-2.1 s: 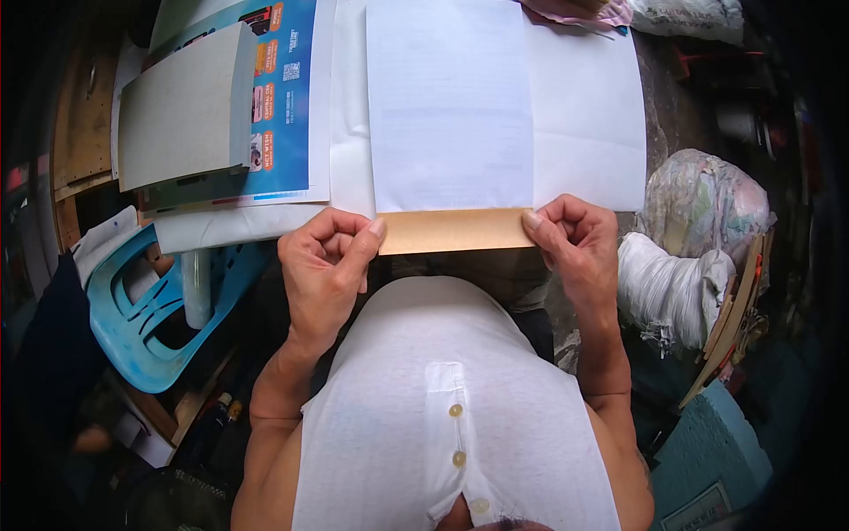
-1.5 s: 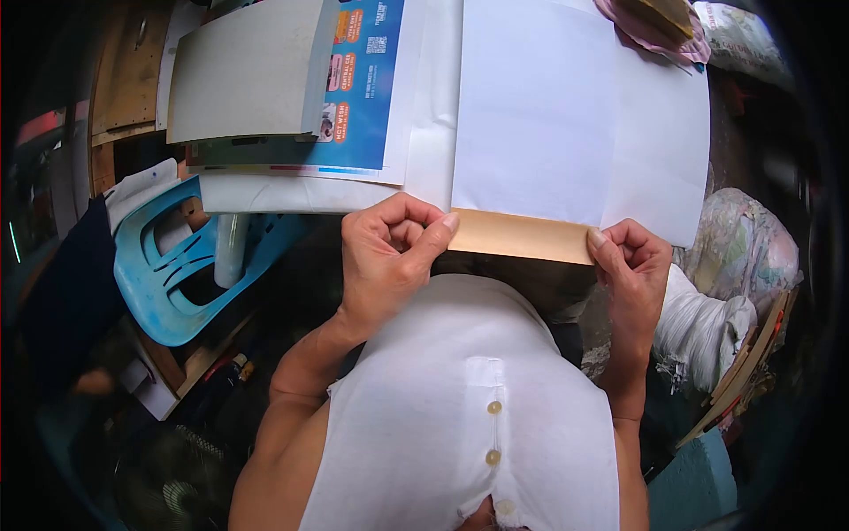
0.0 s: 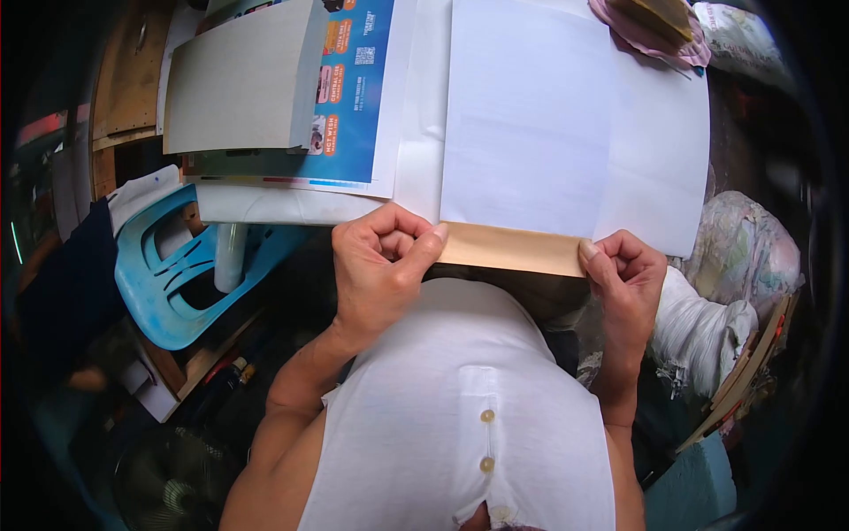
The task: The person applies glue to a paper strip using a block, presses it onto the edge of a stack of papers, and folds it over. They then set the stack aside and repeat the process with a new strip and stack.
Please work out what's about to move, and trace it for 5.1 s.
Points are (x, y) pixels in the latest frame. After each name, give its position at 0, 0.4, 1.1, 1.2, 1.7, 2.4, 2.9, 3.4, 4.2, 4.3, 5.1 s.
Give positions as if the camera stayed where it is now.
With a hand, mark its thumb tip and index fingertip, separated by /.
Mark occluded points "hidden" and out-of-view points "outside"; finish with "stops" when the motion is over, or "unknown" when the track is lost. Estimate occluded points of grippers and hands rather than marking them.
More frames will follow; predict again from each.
brown paper strip: (512, 250) (513, 243) (517, 259) (514, 250) (517, 228) (516, 230) (516, 230) (516, 229) (614, 265) (616, 266) (664, 319)
thin paper stack with grey backing: (528, 113) (528, 113) (528, 113) (528, 113) (528, 113) (528, 113) (528, 113) (541, 108) (576, 223) (577, 229) (566, 299)
left hand: (438, 228)/(431, 246) (437, 222)/(430, 242) (476, 229)/(453, 173) (509, 222)/(522, 146) (496, 218)/(548, 131) (486, 196)/(511, 90) outside outside (524, 157)/(492, 73) (525, 144)/(517, 62) (687, 293)/(727, 276)
right hand: (587, 241)/(588, 264) (585, 237)/(590, 264) (574, 252)/(600, 260) (535, 236)/(581, 225) (539, 221)/(577, 191) (609, 219)/(635, 192) (641, 50)/(637, 29) (641, 42)/(651, 39) (599, 315)/(623, 270) (603, 305)/(629, 268) (622, 341)/(685, 329)

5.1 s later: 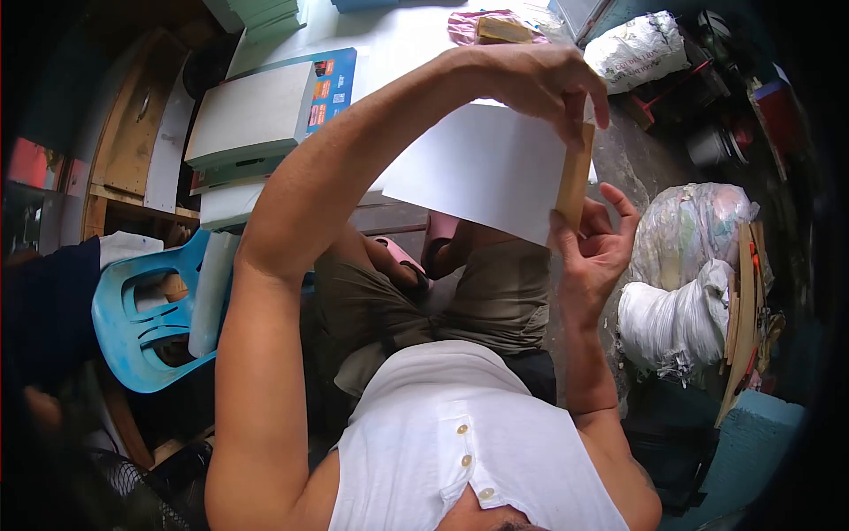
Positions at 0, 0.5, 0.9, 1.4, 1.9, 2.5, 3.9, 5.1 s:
brown paper strip: (574, 179) (504, 187) (452, 195) (456, 201) (454, 202) (461, 206) (448, 190) (448, 183)
thin paper stack with grey backing: (480, 166) (417, 23) (436, 118) (441, 129) (442, 126) stops
left hand: (571, 147)/(596, 127) outside (415, 191)/(426, 172) (430, 198)/(437, 183) (432, 196)/(435, 176) (439, 198)/(433, 166) (400, 193)/(410, 140) (398, 179)/(398, 175)
right hand: (555, 214)/(601, 187) outside (489, 185)/(494, 176) (483, 194)/(484, 175) (484, 193)/(483, 175) (475, 198)/(484, 179) (494, 189)/(491, 171) (502, 179)/(508, 173)

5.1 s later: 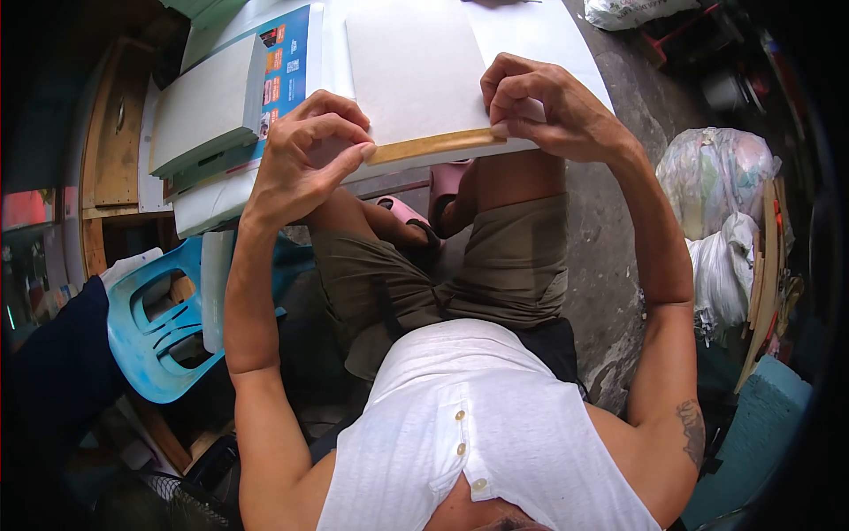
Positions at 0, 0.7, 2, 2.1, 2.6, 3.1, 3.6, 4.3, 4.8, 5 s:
left hand: (368, 151)/(368, 145) (371, 154)/(368, 147) (373, 154)/(365, 147) (371, 152)/(367, 142) (401, 122)/(397, 109) (420, 144)/(407, 130) (414, 143)/(406, 133) (395, 129)/(401, 113) (447, 196)/(466, 176) (449, 190)/(469, 169)
right hand: (499, 135)/(506, 126) (498, 125)/(500, 104) (484, 127)/(499, 99) (482, 126)/(498, 100) (466, 125)/(468, 117) (455, 136)/(463, 127) (455, 133)/(466, 127) (465, 122)/(448, 100) (476, 141)/(479, 104) (475, 140)/(476, 101)

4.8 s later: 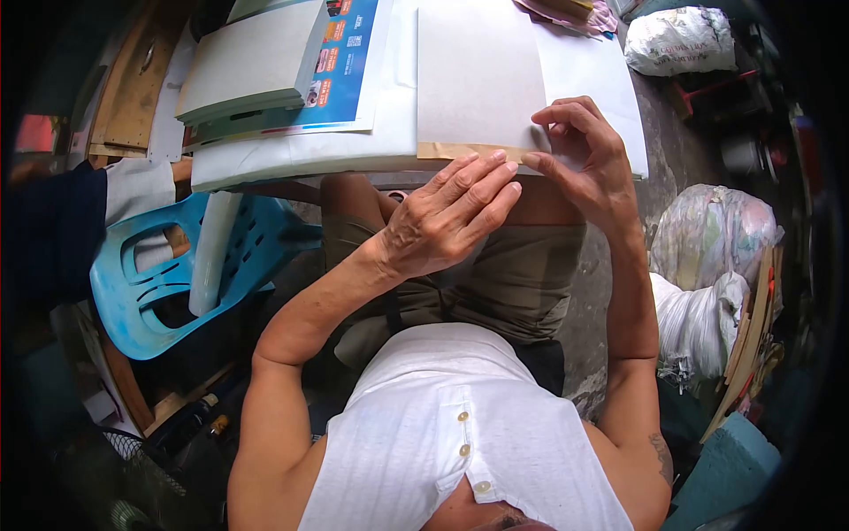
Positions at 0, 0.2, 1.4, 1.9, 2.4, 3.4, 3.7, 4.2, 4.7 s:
brown paper strip: (478, 151) (473, 151) (474, 147) (462, 149) (458, 145) (483, 149) (487, 146) (486, 150) (477, 140)
thin paper stack with grey backing: (480, 74) (478, 76) (475, 73) (475, 75) (473, 73) (469, 67) stops
left hand: (487, 204)/(511, 189) (490, 198)/(516, 183) (456, 150)/(446, 112) (438, 158)/(440, 139) (435, 157)/(428, 146) (434, 158)/(437, 144) (485, 169)/(497, 156) (429, 162)/(419, 173) (419, 165)/(416, 158)
right hand: (526, 158)/(536, 124) (525, 157)/(533, 121) (497, 187)/(467, 151) (496, 179)/(477, 146) (490, 173)/(474, 141) (556, 178)/(540, 148) (521, 178)/(513, 151) (565, 174)/(553, 160) (450, 178)/(441, 169)

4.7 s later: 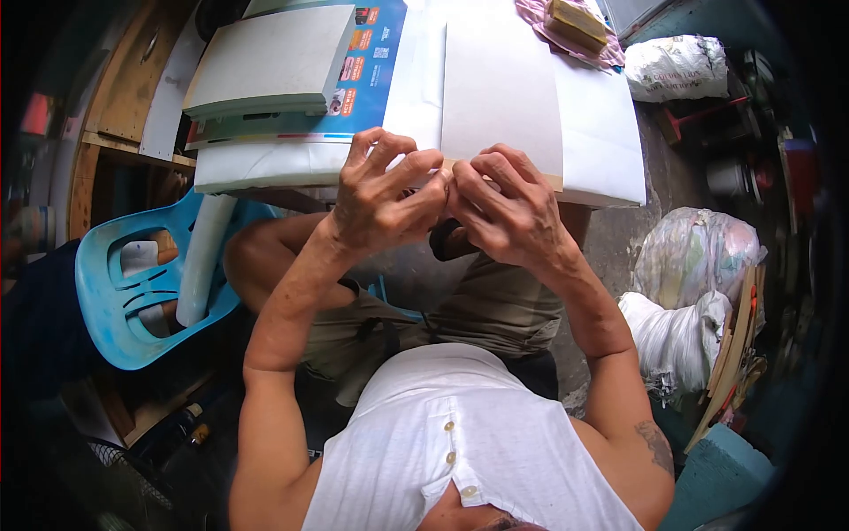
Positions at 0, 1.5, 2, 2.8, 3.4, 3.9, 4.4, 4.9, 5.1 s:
thin paper stack with grey backing: (501, 93) (381, 129) outside (247, 61) (260, 52) stops
thin stack of white and yellow forms: hidden hidden hidden hidden outside outside outside outside (578, 115)
left hand: (440, 190)/(440, 183) (422, 254)/(420, 195) unknown
right hand: (469, 204)/(463, 196) (443, 246)/(407, 245) outside (314, 100)/(340, 67) (419, 83)/(422, 33) (428, 82)/(442, 62) (423, 84)/(435, 57) (616, 24)/(549, 12) (637, 108)/(607, 90)

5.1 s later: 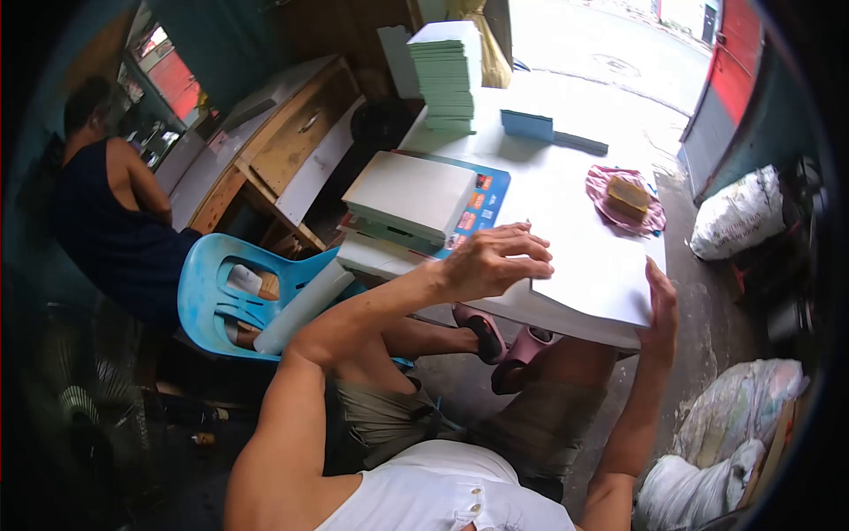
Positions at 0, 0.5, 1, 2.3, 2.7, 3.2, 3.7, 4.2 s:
thin stack of white and yellow forms: (593, 269) (595, 292) (601, 282) (608, 275) (589, 288) (584, 264) (570, 263) (575, 275)
brown paper strip: hidden hidden hidden hidden (547, 293) (551, 277) (587, 271) (510, 374)
left hand: (533, 272)/(550, 269) (568, 329)/(594, 287) (584, 313)/(580, 284) (576, 313)/(578, 290) (572, 267)/(571, 263) (521, 243)/(520, 247) (526, 251)/(527, 251) (557, 261)/(563, 230)
right hand: (657, 263)/(642, 251) (632, 275)/(644, 244) (652, 256)/(660, 248) (670, 270)/(664, 263) (656, 279)/(662, 274) (537, 303)/(552, 276) (606, 284)/(606, 270) (537, 348)/(554, 320)

